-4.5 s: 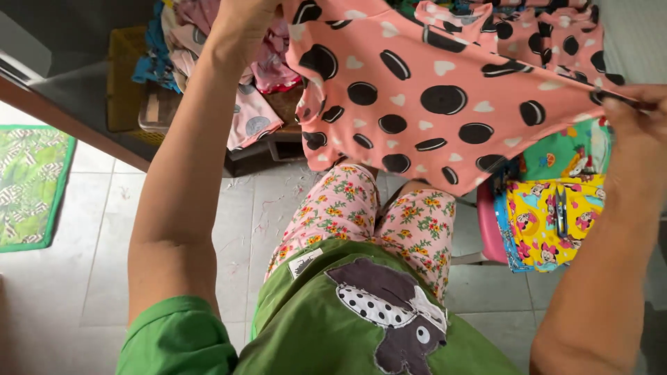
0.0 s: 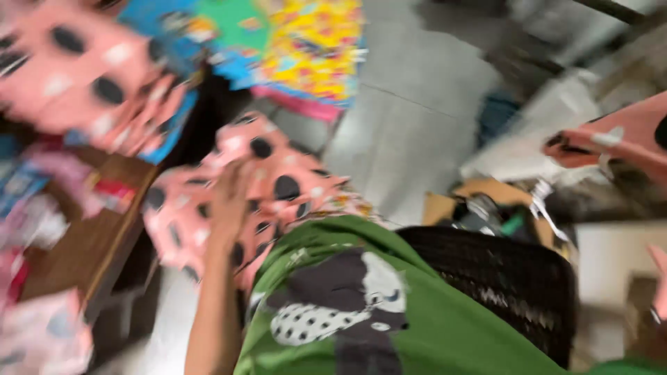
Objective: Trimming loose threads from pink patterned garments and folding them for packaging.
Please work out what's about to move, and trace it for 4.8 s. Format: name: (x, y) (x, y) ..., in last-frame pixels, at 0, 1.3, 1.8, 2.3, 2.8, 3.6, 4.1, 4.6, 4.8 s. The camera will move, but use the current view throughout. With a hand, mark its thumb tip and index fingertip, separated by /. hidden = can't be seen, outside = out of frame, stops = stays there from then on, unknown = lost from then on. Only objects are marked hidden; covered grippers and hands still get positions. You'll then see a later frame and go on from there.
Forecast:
pink cookie-print top: (250, 198) (242, 229) (242, 229) (225, 205) (221, 202) (216, 188) (217, 196) (221, 194) (223, 194)
pink cookie-print shorts: hidden (202, 200) (214, 197) stops
left hand: (245, 171)/(247, 156) (157, 237)/(155, 238) (169, 244)/(166, 244) (222, 288)/(204, 278) (189, 304)/(188, 291) (142, 254)/(151, 256) (148, 246)/(159, 249) (105, 205)/(131, 214) (123, 204)/(125, 203)

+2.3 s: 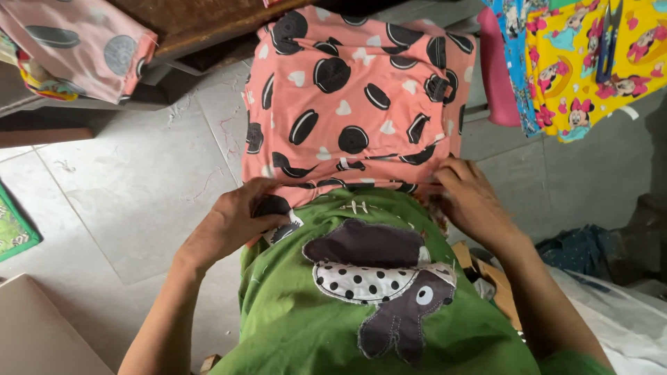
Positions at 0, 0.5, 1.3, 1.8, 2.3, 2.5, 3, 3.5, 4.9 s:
pink cookie-print top: (354, 130) (359, 132) (365, 107) (357, 115) (355, 107) (355, 108) (346, 134) stops
left hand: (295, 223)/(284, 189) (265, 224)/(274, 211) (260, 116)/(264, 124) (266, 104)/(268, 112) (266, 17)/(273, 44) (278, 28)/(279, 28) (231, 126)/(238, 147) (292, 137)/(279, 116) (414, 154)/(396, 99)
right hand: (437, 198)/(436, 184) (469, 193)/(462, 186) (494, 109)/(490, 118) (472, 120)/(484, 107) (447, 34)/(449, 24) (453, 50)/(460, 29) (471, 132)/(468, 134) (310, 115)/(308, 107) (451, 139)/(455, 129)

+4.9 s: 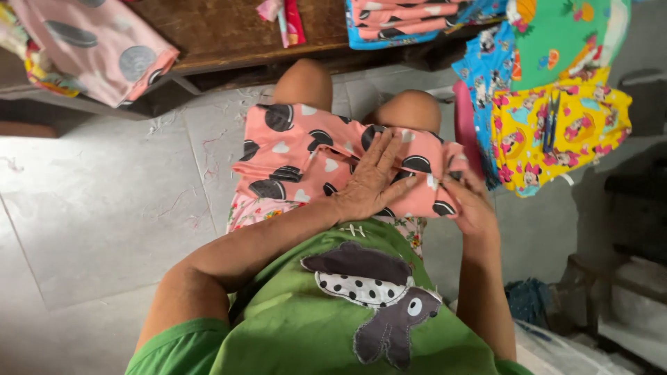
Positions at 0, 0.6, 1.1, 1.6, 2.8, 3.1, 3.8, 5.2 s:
pink cookie-print top: (349, 161) (280, 151) (297, 146) (390, 115) (434, 166) (444, 163) (437, 163) outside
left hand: (412, 184)/(400, 136) (259, 102)/(302, 98) (257, 135)/(257, 102) (372, 173)/(373, 133) (424, 133)/(411, 132) (422, 120)/(423, 124) (430, 132)/(406, 130) outside
right hand: (441, 175)/(445, 168) (298, 155)/(296, 134) (339, 149)/(343, 143) (413, 136)/(428, 105) (481, 157)/(476, 154) (491, 154)/(493, 155) (472, 160)/(462, 165) outside

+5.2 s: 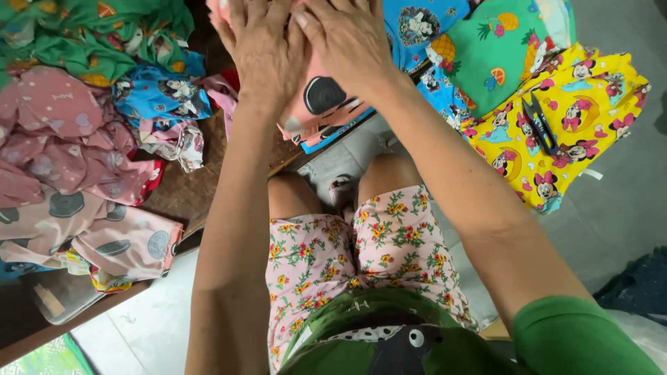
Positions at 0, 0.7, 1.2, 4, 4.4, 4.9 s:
pink cookie-print top: (313, 68) (327, 44) (322, 69) stops
pink cookie-print garment: hidden hidden hidden (175, 357) (238, 321) outside
left hand: (294, 14)/outside (283, 34)/(283, 9) (198, 187)/(177, 180) outside (75, 334)/(74, 337) outside
right hand: (300, 15)/outside (380, 114)/(397, 78) (297, 231)/(287, 215) (335, 301)/(361, 302) (367, 271)/(366, 264) (537, 120)/(552, 143)

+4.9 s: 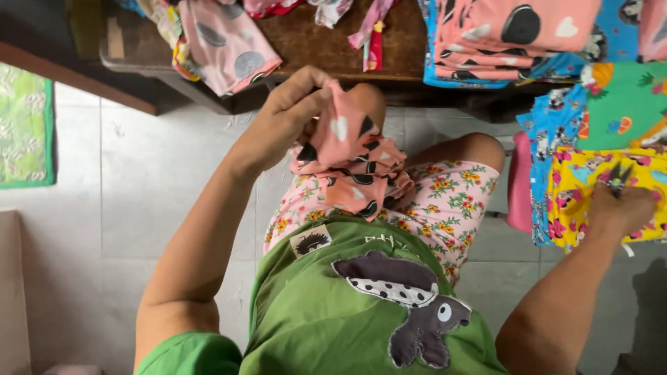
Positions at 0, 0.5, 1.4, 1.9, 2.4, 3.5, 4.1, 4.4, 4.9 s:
pink cookie-print garment: (352, 156) (356, 176) (326, 176) (319, 171) (320, 166) (349, 167) (350, 167) (349, 166) (345, 163)
dark thread snips: (617, 179) (418, 180) (397, 188) (334, 155) (346, 175) (377, 176) (387, 167) (377, 169) (359, 162)
left hand: (330, 89)/(332, 99) (370, 135)/(379, 135) (265, 147)/(261, 142) (285, 129)/(288, 134) (304, 159)/(306, 166) (324, 154)/(326, 144) (335, 159)/(345, 154) (336, 165)/(343, 153) (322, 152)/(326, 150)
right hand: (631, 178)/(630, 202) (382, 204)/(404, 175) (373, 195)/(374, 184) (318, 163)/(323, 155) (314, 175)/(321, 152) (354, 183)/(360, 167) (354, 168)/(359, 160) (346, 167)/(348, 160) (353, 174)/(355, 164)

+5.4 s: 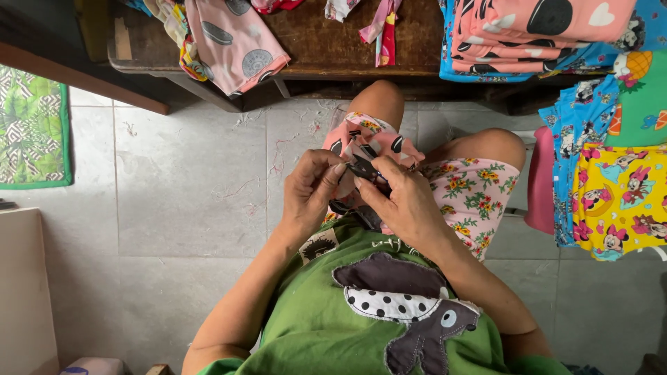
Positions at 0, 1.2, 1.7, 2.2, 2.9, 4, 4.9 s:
pink cookie-print garment: (367, 154) (352, 163) (358, 165) (359, 176) (356, 168) (367, 168) (364, 164)
dark thread snips: (366, 170) (410, 186) (415, 211) (440, 223) (448, 215) (415, 224) (444, 211)
left hand: (344, 168)/(346, 164) (340, 179)/(347, 168) (377, 205)/(381, 201) (363, 237)/(358, 236) (394, 231)/(396, 207) (390, 226)/(388, 226) (382, 208)/(382, 198)
right hand: (355, 184)/(365, 175) (389, 203)/(398, 191) (393, 226)/(398, 215) (405, 236)/(408, 230) (405, 220)/(413, 213) (405, 231)/(407, 239) (411, 214)/(419, 208)

